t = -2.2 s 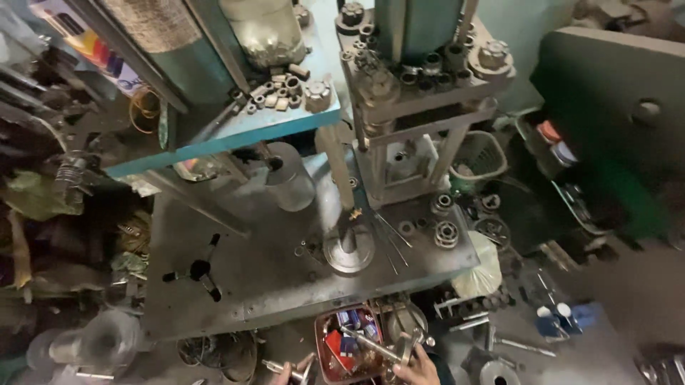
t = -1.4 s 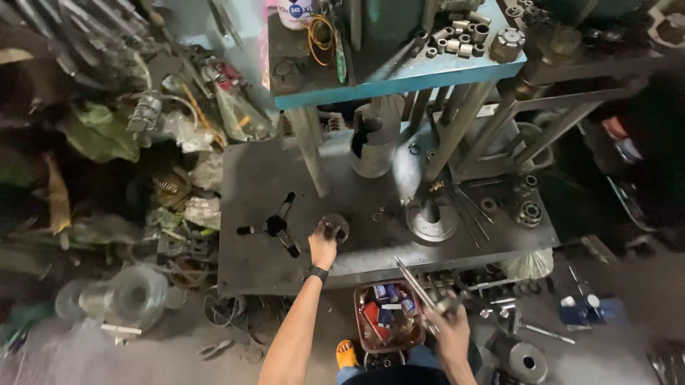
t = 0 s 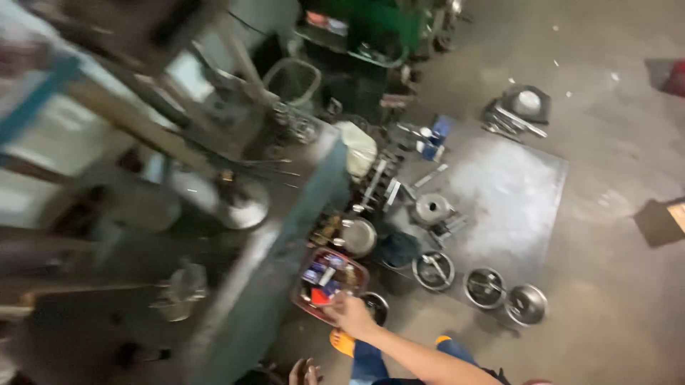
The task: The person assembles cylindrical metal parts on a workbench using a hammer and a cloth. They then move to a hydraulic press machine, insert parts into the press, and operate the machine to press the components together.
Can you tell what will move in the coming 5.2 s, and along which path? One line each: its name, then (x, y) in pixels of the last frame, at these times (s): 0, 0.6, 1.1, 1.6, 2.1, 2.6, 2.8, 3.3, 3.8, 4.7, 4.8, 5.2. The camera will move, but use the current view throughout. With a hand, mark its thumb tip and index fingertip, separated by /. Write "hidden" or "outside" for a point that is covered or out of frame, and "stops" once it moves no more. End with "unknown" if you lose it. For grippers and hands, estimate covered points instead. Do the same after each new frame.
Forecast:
dark teal cloth: (397, 249) (397, 249) (409, 242) (439, 235) (394, 246) stops
gray rag: hidden hidden hidden (398, 238) (376, 268) (400, 307) (379, 307) (301, 123) hidden hidden hidden hidden
left hand: (319, 358)/(308, 353) (409, 312)/(407, 307) (387, 267)/(383, 263) (401, 249)/(394, 246) (377, 289)/(367, 285) (395, 350)/(386, 333) (378, 343)/(368, 319) (141, 83)/(60, 25) (134, 70)/(64, 22) (110, 59)/(64, 25) (111, 59)/(68, 26) (107, 54)/(69, 23)
right hand: (328, 308)/(330, 303) (409, 268)/(412, 246) (417, 246)/(419, 236) (439, 247)/(450, 238) (402, 259)/(406, 243) unknown

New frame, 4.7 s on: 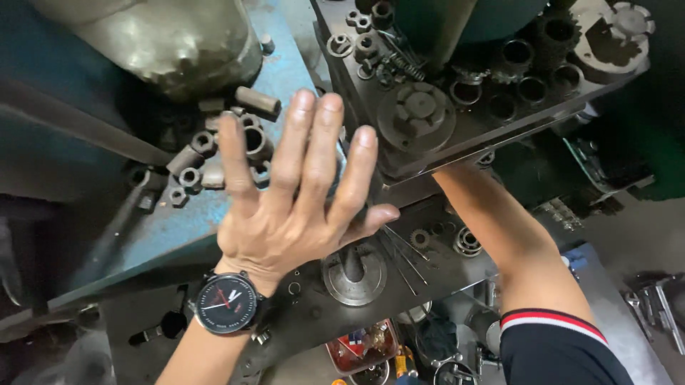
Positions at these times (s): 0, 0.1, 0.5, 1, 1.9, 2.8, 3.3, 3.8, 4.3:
left hand: (380, 216)/(358, 133) (382, 218)/(362, 136) (382, 211)/(367, 131) (386, 204)/(365, 127) (384, 183)/(356, 117) (371, 206)/(337, 150) (368, 203)/(340, 152) (369, 203)/(344, 149) (373, 213)/(349, 160)
right hand: (410, 175)/(409, 160) (411, 175)/(410, 160) (411, 189)/(409, 174) (415, 185)/(414, 169) (403, 160)/(401, 142) (431, 153)/(421, 145) (438, 128)/(427, 124) (424, 125)/(406, 121) (446, 129)/(430, 122)

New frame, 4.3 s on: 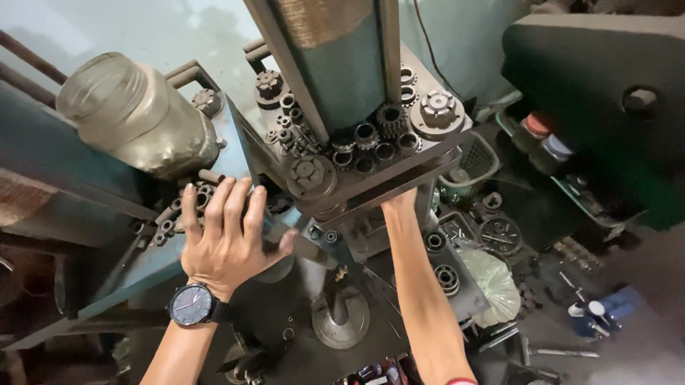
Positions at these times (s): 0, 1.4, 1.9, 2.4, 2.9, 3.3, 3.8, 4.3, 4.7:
gray rag: hidden outside outside outside outside outside (431, 299) hidden hidden
left hand: (290, 227)/(257, 188) outside outside outside outside outside (269, 210)/(231, 171) (263, 217)/(235, 180) (265, 216)/(232, 177)
right hand: (400, 170)/(388, 165) outside outside outside outside outside (424, 310)/(437, 289) (363, 180)/(360, 170) (366, 184)/(363, 174)

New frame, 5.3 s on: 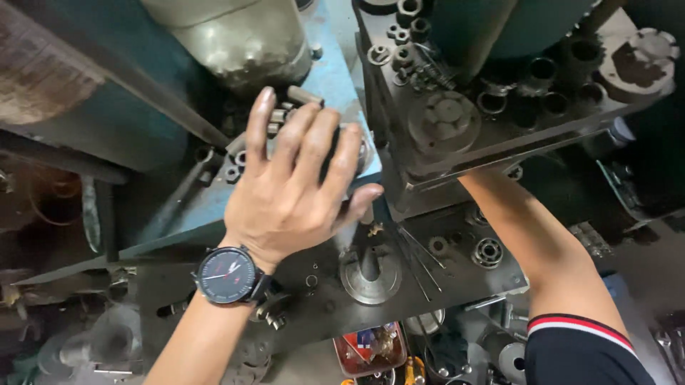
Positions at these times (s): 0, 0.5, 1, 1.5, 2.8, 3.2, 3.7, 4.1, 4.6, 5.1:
crankshaft half with connecting rod: (272, 314) (272, 314) (272, 314) (272, 314) (272, 314) (272, 314) (272, 314) (272, 314) (272, 314) (298, 272)
dark teal cloth: (447, 357) (447, 357) (447, 357) (447, 357) (447, 358) outside (450, 361) (442, 361) stops
gray rag: hidden (436, 211) (465, 342) outside (408, 376) (449, 360) hidden hidden hidden hidden
left hand: (378, 183)/(348, 127) (386, 197)/(349, 134) (413, 290)/(411, 264) outside (414, 382)/(410, 371) (451, 375)/(440, 350) outside outside (285, 362)/(272, 347) (304, 278)/(306, 273)
right hand: (410, 162)/(407, 150) (448, 224)/(448, 219) (470, 358)/(470, 339) outside (447, 362)/(458, 350) outside (441, 375)/(453, 357) outside outside outside

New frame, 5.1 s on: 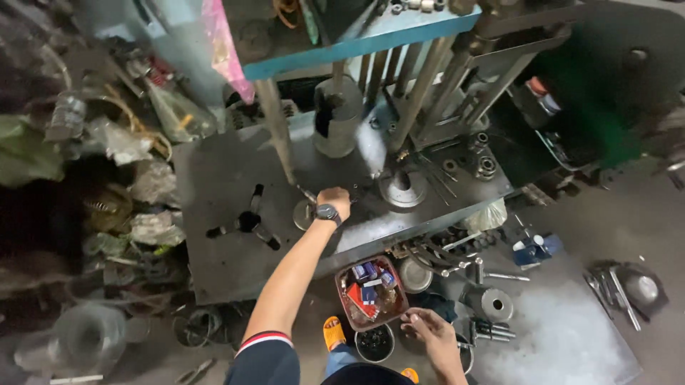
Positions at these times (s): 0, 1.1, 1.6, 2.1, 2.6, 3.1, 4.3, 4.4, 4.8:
steel crankshaft half (disc with shaft): (305, 214) (305, 214) (305, 214) (305, 214) (305, 214) (305, 214) (329, 216) (361, 218) (505, 202)
crankshaft half with connecting rod: (335, 199) (463, 230) (502, 120) hidden hidden hidden hidden hidden hidden
left hand: (342, 202)/(342, 200) (475, 224)/(475, 206) (459, 53)/outside (465, 46)/outside (460, 44)/outside (459, 40)/outside (321, 213)/(318, 208) (346, 215)/(343, 211) (488, 173)/(478, 153)
right hand: (415, 316)/(409, 311) (437, 249)/(456, 221) (482, 138)/(510, 117) (439, 99)/(442, 86) (430, 98)/(432, 88) (428, 103)/(428, 94) (408, 242)/(402, 233) (409, 231)/(399, 218) (493, 204)/(465, 187)

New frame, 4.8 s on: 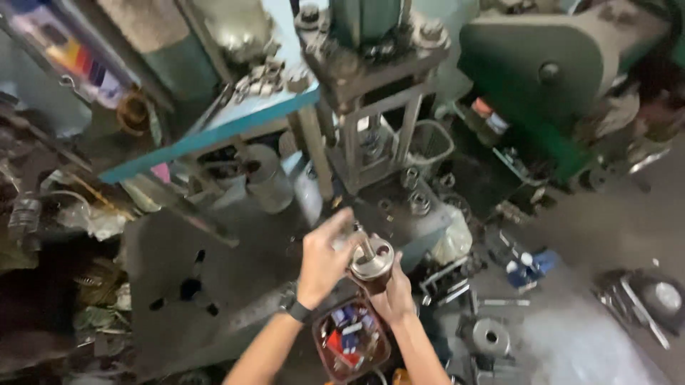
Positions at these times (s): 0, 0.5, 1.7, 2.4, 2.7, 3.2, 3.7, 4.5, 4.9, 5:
steel crankshaft half (disc with shaft): (371, 260) (387, 162) hidden hidden (370, 145) stops
left hand: (356, 231)/(345, 213) (324, 106)/(312, 57) (327, 108)/(310, 70) (329, 110)/(309, 67) (369, 185)/(361, 155) (341, 316)/(332, 313) (329, 297)/(325, 295) (410, 310)/(405, 302) stops
right hand: (399, 251)/(372, 237) (406, 156)/(393, 146) (377, 123)/(363, 118) (392, 143)/(385, 138) (415, 280)/(415, 277) (406, 285)/(405, 280) (407, 284)/(407, 279) (401, 275)/(402, 264) stops

